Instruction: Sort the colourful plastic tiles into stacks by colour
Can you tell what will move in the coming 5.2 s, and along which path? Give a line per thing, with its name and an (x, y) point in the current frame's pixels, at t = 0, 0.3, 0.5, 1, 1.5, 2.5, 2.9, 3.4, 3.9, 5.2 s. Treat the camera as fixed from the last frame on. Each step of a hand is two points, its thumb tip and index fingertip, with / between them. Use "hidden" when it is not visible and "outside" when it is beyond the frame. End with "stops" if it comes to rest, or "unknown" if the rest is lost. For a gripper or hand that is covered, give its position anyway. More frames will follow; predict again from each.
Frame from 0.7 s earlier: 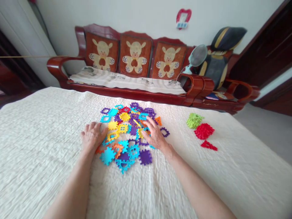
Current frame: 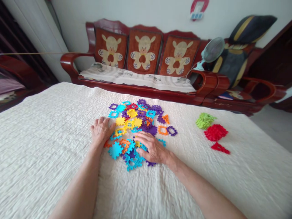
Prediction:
red triangle tile: hidden hidden hidden hidden hidden hidden hidden (126, 118) (127, 117) (232, 129)
left hand: (113, 123)/(110, 120) (113, 123)/(110, 120) (113, 123)/(110, 120) (111, 123)/(112, 120) (111, 124)/(117, 122) (111, 123)/(115, 118) (113, 122)/(118, 118) (112, 125)/(119, 122) (112, 125)/(119, 122) unknown
right hand: (137, 149)/(133, 141) (143, 139)/(141, 128) (145, 136)/(145, 125) (144, 139)/(141, 132) (147, 135)/(145, 127) (127, 125)/(128, 116) (122, 133)/(121, 128) (127, 119)/(124, 118) (126, 119)/(125, 117) (232, 132)/(229, 125)

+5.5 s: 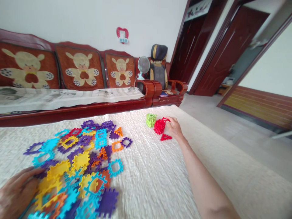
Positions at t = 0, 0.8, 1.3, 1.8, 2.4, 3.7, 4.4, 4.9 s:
red triangle tile: (166, 120) (166, 136) stops
red square window tile: (75, 132) (75, 132) (75, 132) (75, 132) (75, 132) hidden hidden (90, 138)
right hand: (168, 122)/(165, 118) (169, 137)/(167, 134) (170, 138)/(168, 133) (159, 145)/(157, 143) (159, 145)/(156, 143) (65, 155)/(68, 148) (51, 154)/(59, 145) (90, 133)/(88, 135)

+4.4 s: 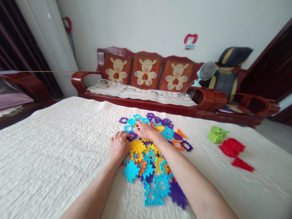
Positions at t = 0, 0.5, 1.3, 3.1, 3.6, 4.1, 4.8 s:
red square window tile: hidden (151, 128) (170, 127) (205, 149) (238, 143) (236, 144) (234, 145)
right hand: (134, 128)/(135, 125) (154, 124)/(151, 125) (174, 127)/(173, 127) (203, 153)/(207, 145) (237, 144)/(243, 138) (235, 144)/(238, 137) (178, 132)/(174, 129)

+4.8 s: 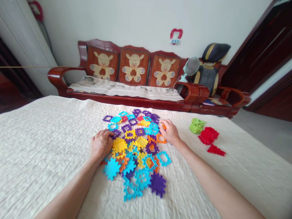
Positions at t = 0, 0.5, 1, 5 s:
solid red square tile: (141, 118) (139, 117) (138, 115) (218, 129)
right hand: (161, 126)/(158, 123) (136, 120)/(139, 116) (137, 119)/(136, 111) (223, 132)/(223, 128)

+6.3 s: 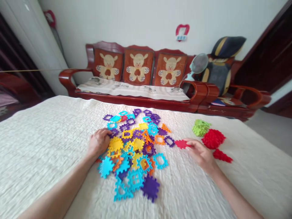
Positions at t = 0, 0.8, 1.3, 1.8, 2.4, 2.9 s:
solid red square tile: (182, 144) (173, 148) (173, 148) (173, 148) (175, 151) (185, 146)
red square window tile: (124, 119) (124, 119) (122, 116) (172, 131) (175, 148) (185, 146)
right hand: (186, 147)/(186, 145) (127, 122)/(126, 118) (121, 120)/(122, 112) (169, 136)/(173, 127) (171, 154)/(176, 141) (183, 151)/(186, 137)

